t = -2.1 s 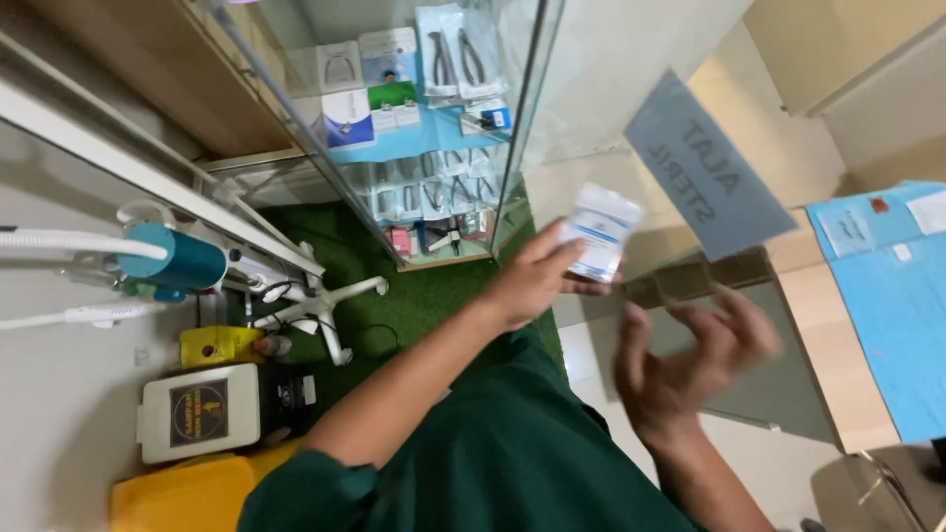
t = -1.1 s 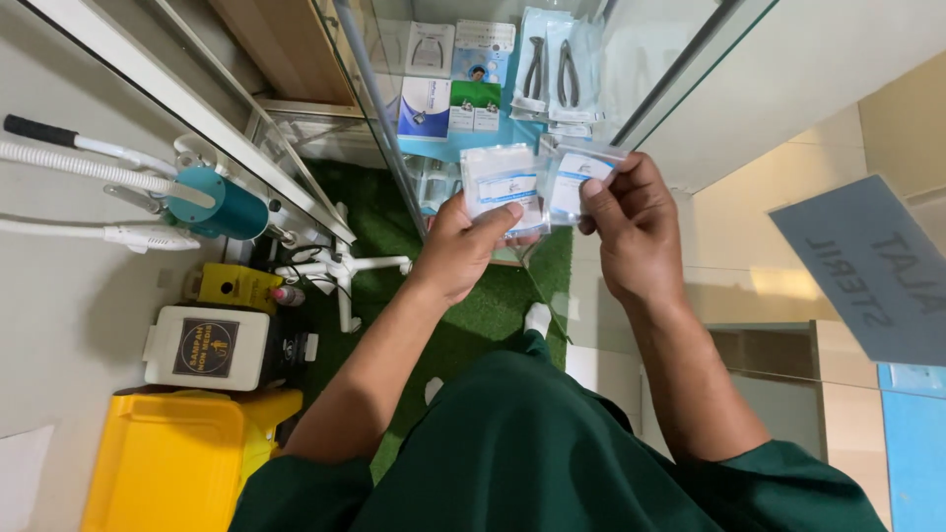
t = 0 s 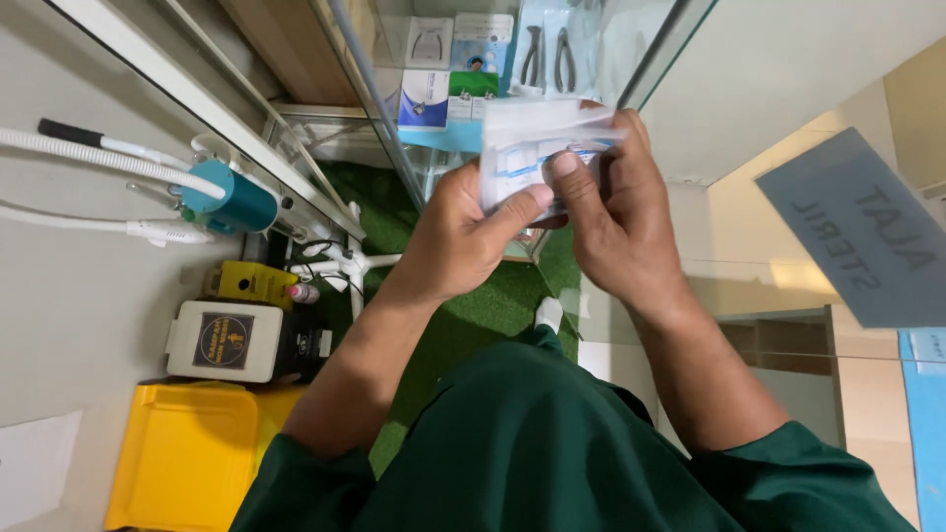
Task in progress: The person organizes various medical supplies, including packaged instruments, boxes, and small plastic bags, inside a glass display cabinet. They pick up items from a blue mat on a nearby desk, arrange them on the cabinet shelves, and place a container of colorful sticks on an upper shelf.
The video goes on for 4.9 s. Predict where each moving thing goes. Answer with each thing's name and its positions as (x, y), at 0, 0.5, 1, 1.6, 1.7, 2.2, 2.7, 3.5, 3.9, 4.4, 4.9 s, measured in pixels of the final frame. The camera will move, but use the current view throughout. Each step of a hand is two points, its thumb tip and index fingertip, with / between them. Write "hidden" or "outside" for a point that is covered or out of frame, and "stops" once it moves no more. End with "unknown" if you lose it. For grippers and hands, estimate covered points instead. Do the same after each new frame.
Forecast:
stack of small zip bags with blue-and-white labels: (544, 152) (541, 154) (544, 168) (542, 186) (546, 186) (553, 181) (556, 198) (560, 209) (572, 196) (567, 207) (562, 199)
left hand: (535, 191)/(556, 161) (537, 188)/(552, 160) (532, 187)/(559, 164) (521, 204)/(549, 178) (518, 203)/(544, 180) (520, 200)/(544, 176) (537, 217)/(559, 190) (536, 230)/(560, 208) (525, 213)/(548, 188) (537, 226)/(561, 203) (524, 217)/(548, 192)
right hand: (565, 156)/(566, 116) (608, 149)/(629, 126) (602, 154)/(619, 119) (610, 175)/(621, 134) (622, 172)/(632, 134) (638, 174)/(647, 133) (596, 196)/(611, 145) (601, 203)/(610, 158) (643, 187)/(655, 143) (613, 201)/(618, 160) (616, 194)/(621, 159)

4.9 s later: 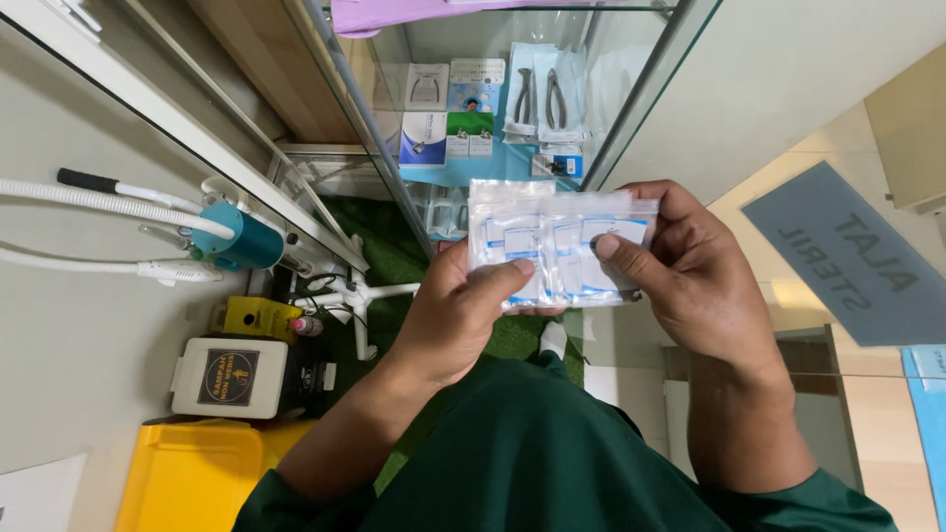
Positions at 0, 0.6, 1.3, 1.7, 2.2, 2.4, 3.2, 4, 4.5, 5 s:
stack of small zip bags with blue-and-white labels: (559, 245) (562, 254) (584, 248) (573, 243) (571, 248) (588, 235) (579, 255) (580, 276) (551, 291) (520, 305)
left hand: (523, 265)/(545, 238) (537, 276)/(556, 245) (539, 274)/(562, 248) (532, 275)/(551, 242) (524, 286)/(552, 248) (518, 279)/(545, 241) (537, 288)/(554, 253) (553, 291)/(569, 264) (540, 289)/(536, 264) (508, 282)/(548, 275)
right hand: (610, 239)/(613, 205) (605, 245)/(604, 228) (650, 235)/(638, 212) (633, 235)/(618, 209) (630, 241)/(612, 218) (666, 224)/(651, 198) (634, 251)/(612, 226) (613, 268)/(591, 250) (563, 296)/(552, 269) (520, 368)/(518, 281)

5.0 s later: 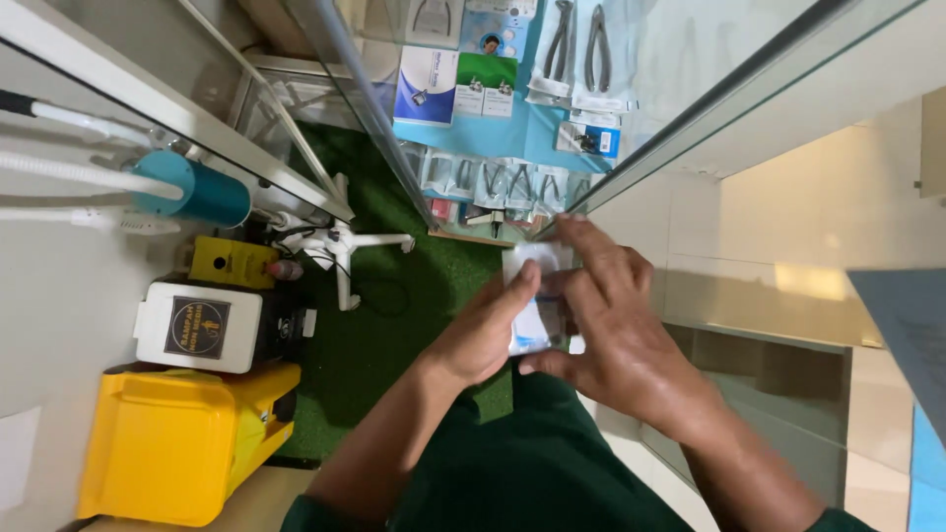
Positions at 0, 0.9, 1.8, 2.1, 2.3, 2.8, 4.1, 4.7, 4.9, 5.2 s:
stack of small zip bags with blue-and-white labels: (538, 296) (539, 278) (544, 134) (547, 138) (550, 139) (556, 141) (554, 137) (540, 113) stops
left hand: (527, 267)/(571, 262) (536, 247)/(549, 244) (543, 151)/(518, 109) (540, 152)/(525, 110) (540, 156)/(533, 107) (543, 157)/(542, 119) (541, 130)/(542, 105) (556, 378)/(557, 360) (629, 401)/(644, 374) (714, 436)/(740, 398)
right hand: (529, 367)/(543, 273) (556, 252)/(565, 236) (550, 129)/(551, 92) (558, 162)/(560, 128) (554, 165)/(552, 127) (560, 157)/(561, 128) (558, 133)/(561, 117) (644, 341)/(651, 326) (696, 394)/(709, 381) (801, 482)/(807, 476)

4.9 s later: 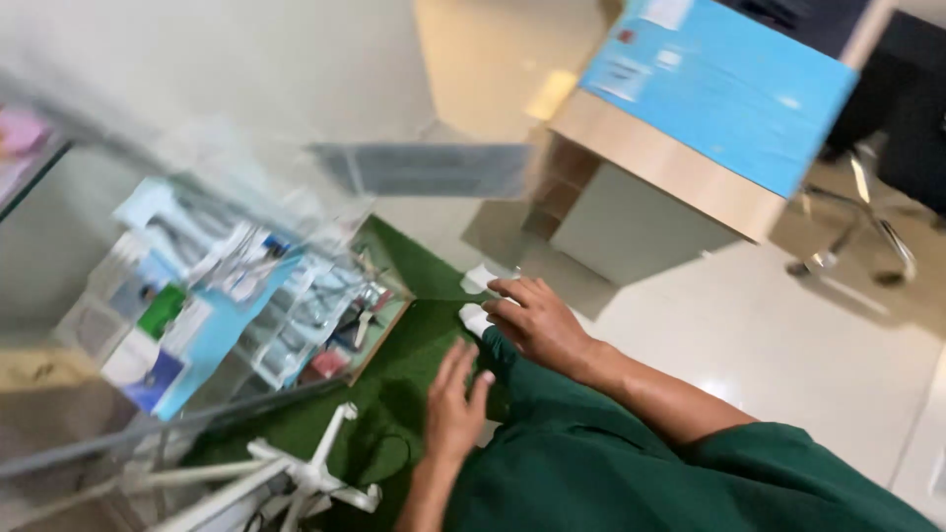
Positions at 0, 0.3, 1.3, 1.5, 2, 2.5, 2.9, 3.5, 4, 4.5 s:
white printed Elastics packet: (667, 12) (667, 12) (667, 12) (754, 19) (781, 21) (770, 60) (794, 39) (803, 15) (866, 24) (664, 245)
clear zip bag with black handwriting: (622, 77) (622, 77) (622, 77) (622, 77) (622, 77) (709, 95) (709, 82) (717, 65) (745, 85) (621, 283)
tiny clear zip bag with white label: (668, 59) (668, 59) (668, 59) (668, 59) (668, 59) hidden hidden hidden (725, 95) hidden
left hand: (486, 374)/(472, 346) (546, 326)/(529, 284) (536, 360)/(512, 350) (549, 352)/(533, 337) (660, 132)/(650, 115) (682, 111)/(675, 70) (684, 88)/(682, 91) (703, 77)/(699, 59) (716, 109)/(709, 82) (619, 286)/(598, 265)
right hand: (497, 325)/(490, 309) (624, 275)/(623, 266) (739, 66)/(750, 59) (725, 54)/(753, 44) (751, 56)/(752, 55) (739, 103)/(754, 92) (761, 82)/(764, 71) (778, 58)/outside (820, 73)/(827, 40) (659, 266)/(653, 241)

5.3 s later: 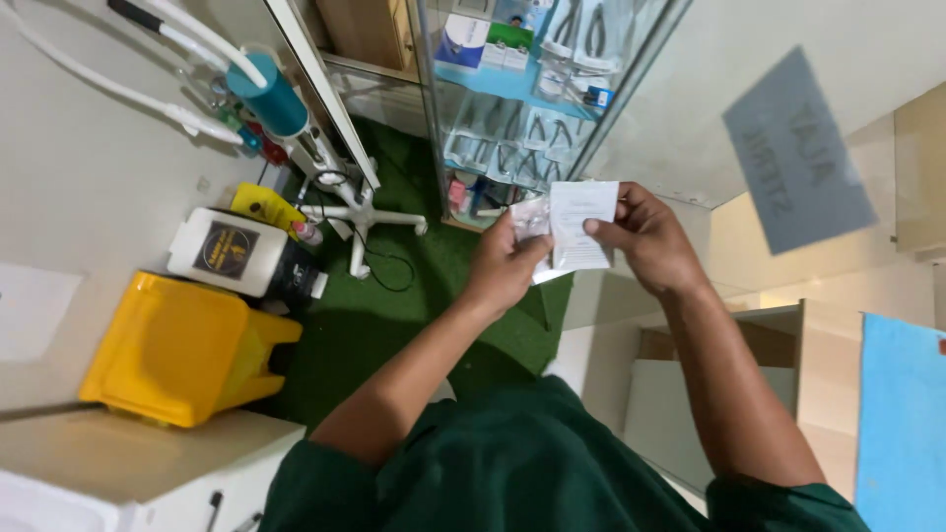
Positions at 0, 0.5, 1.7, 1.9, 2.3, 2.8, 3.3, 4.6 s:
white printed Elastics packet: (582, 225) (558, 132) outside outside outside outside outside outside
clear zip bag with black handwriting: (534, 229) (504, 115) (483, 46) (482, 50) (487, 52) (484, 48) outside outside
tiny clear zip bag with white label: hidden hidden hidden hidden hidden hidden (494, 36) (490, 55)
left hand: (550, 237)/(548, 212) (527, 153)/(516, 132) (482, 100)/(475, 93) (481, 106)/(477, 96) (485, 109)/(481, 99) (483, 110)/(479, 101) (499, 62)/(494, 54) (488, 80)/(489, 76)
right hand: (592, 224)/(594, 195) (569, 143)/(574, 124) outside outside (491, 9)/outside (491, 21)/outside (516, 51)/(533, 32) outside

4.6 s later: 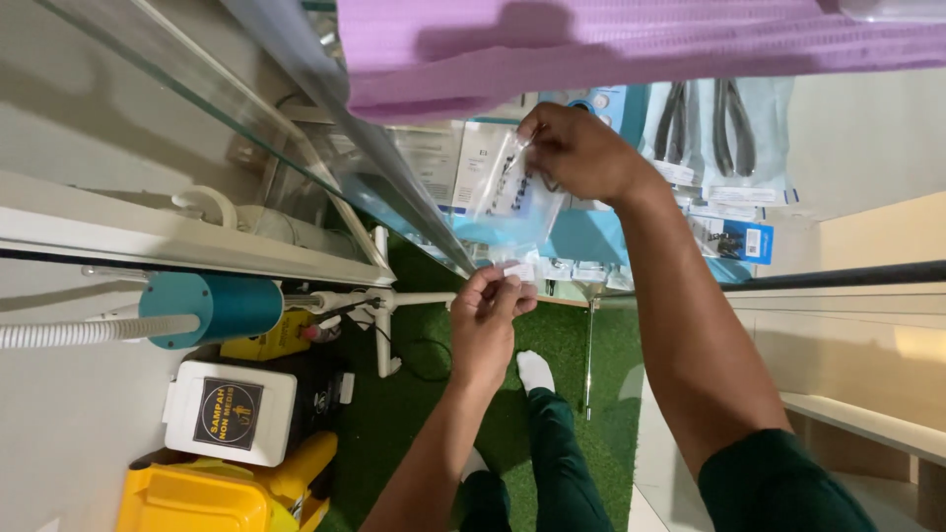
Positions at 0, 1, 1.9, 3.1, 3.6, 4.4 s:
white printed Elastics packet: (482, 167) (486, 136) (518, 99) (503, 159) (515, 162) outside
clear zip bag with black handwriting: (510, 192) (457, 145) (457, 145) hidden hidden hidden
tiny clear zip bag with white label: (516, 269) (501, 207) (472, 192) hidden hidden hidden
left hand: (513, 280)/(513, 268) (500, 225)/(501, 220) (467, 217)/(468, 209) (540, 248)/(539, 226) (534, 266)/(530, 228) outside
right hand: (534, 149)/(528, 134) (502, 128)/(514, 112) (533, 97)/(548, 56) (517, 154)/(535, 135) (533, 186)/(536, 176) outside

